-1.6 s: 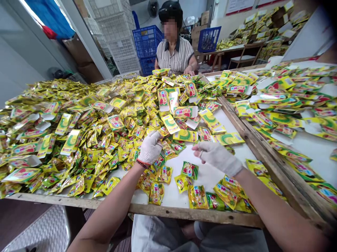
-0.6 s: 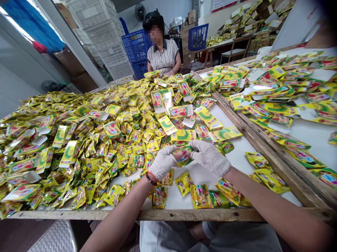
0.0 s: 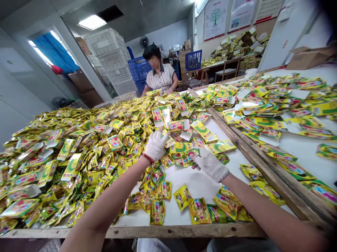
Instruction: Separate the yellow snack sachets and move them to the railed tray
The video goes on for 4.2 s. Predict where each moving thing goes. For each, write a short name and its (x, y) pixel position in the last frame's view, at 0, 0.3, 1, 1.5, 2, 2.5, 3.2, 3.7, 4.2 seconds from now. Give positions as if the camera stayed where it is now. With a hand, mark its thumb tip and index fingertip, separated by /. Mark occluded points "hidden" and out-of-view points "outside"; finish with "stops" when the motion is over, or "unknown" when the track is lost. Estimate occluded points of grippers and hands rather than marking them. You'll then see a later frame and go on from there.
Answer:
green snack sachet: (193, 155) (197, 150) (192, 153) (187, 159) (188, 160) hidden hidden hidden hidden
small yellow snack box: (167, 139) (169, 137) (179, 164) (181, 170) (181, 167) (180, 167) hidden hidden hidden
yellow snack sachet: (182, 197) (182, 197) (182, 197) (182, 197) (182, 197) (182, 197) (184, 199) (178, 167) (181, 169)
left hand: (163, 146)/(170, 136) (167, 140)/(168, 133) (177, 174)/(177, 155) (181, 179)/(183, 159) (179, 174)/(180, 154) (183, 174)/(177, 150) (184, 197)/(189, 186) (182, 172)/(178, 163) (183, 175)/(181, 173)
right hand: (188, 155)/(192, 156) (194, 149)/(192, 146) (192, 151)/(194, 153) (188, 159)/(190, 156) (191, 159)/(191, 162) (184, 171)/(189, 173) (231, 129)/(228, 134) (206, 172)/(206, 169) (184, 167)/(183, 165)

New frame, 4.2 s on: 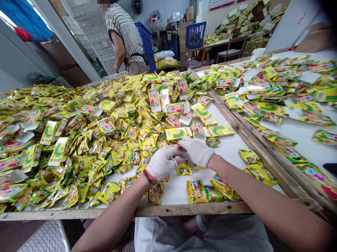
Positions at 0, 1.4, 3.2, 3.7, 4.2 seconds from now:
yellow snack sachet: (179, 153) (182, 154) (191, 148) (191, 145) hidden
small yellow snack box: (179, 134) (179, 134) (181, 154) (180, 149) (178, 147)
left hand: (181, 160)/(179, 157) (181, 150)/(176, 150) (179, 163)/(177, 146) (179, 158)/(177, 142) (176, 155)/(175, 144)
right hand: (182, 151)/(181, 150) (186, 149)/(187, 151) (190, 148)/(190, 146) (192, 145)/(199, 147) (190, 148)/(187, 148)

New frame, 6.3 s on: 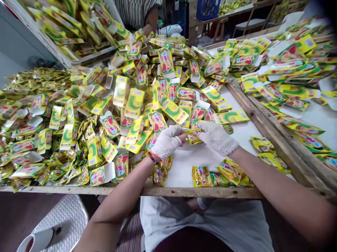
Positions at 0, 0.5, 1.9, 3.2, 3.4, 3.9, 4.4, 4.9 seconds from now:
yellow snack sachet: (201, 176) (202, 176) (191, 173) stops
green snack sachet: (219, 179) (219, 179) (195, 132) (201, 129) (206, 132) (204, 129) (203, 125) hidden
small yellow snack box: hidden hidden hidden hidden (196, 145) (190, 135) (188, 132) (189, 135)
left hand: (186, 136)/(185, 137) (211, 158)/(206, 159) (200, 135)/(193, 130) (198, 143)/(188, 114) (194, 152)/(197, 130) (193, 142)/(184, 129) (186, 139)/(181, 126) (182, 141)/(185, 127)

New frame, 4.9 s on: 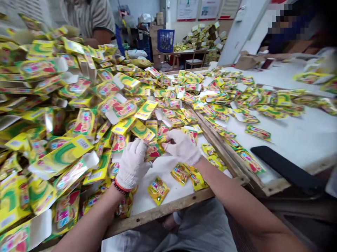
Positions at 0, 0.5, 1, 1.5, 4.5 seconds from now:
small yellow snack box: (153, 152) (155, 151) (156, 148) (216, 88) hidden
left hand: (147, 159)/(148, 145) (149, 159)/(147, 144) (156, 151)/(153, 144) (115, 178)/(110, 187) outside
right hand: (163, 145)/(166, 144) (162, 149)/(163, 144) (166, 143)/(165, 141) (215, 124)/(202, 125) (135, 172)/(117, 165)

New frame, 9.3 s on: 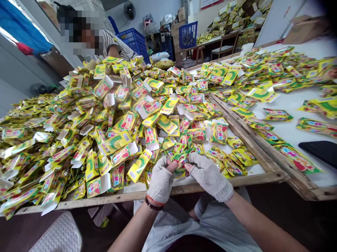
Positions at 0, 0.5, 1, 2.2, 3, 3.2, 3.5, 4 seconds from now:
green and yellow sachet pair: (180, 165) (184, 170) (179, 158) (190, 166) (185, 163) (190, 161) (191, 164) (192, 164)
small yellow snack box: hidden hidden hidden hidden (164, 172) (173, 173) (175, 171) (180, 172)
left hand: (177, 163)/(173, 167) (182, 164)/(182, 165) (178, 160)/(176, 157) (188, 168)/(186, 164) (155, 172)/(159, 166) (173, 177)/(167, 158) (173, 179)/(172, 159) (177, 180)/(176, 160)
right hand: (184, 164)/(184, 166) (184, 166)/(187, 171) (216, 164)/(219, 163) (190, 166)/(191, 158) (183, 160)/(181, 153) (187, 156)/(188, 152) (189, 161)/(186, 156) (191, 158)/(190, 160)

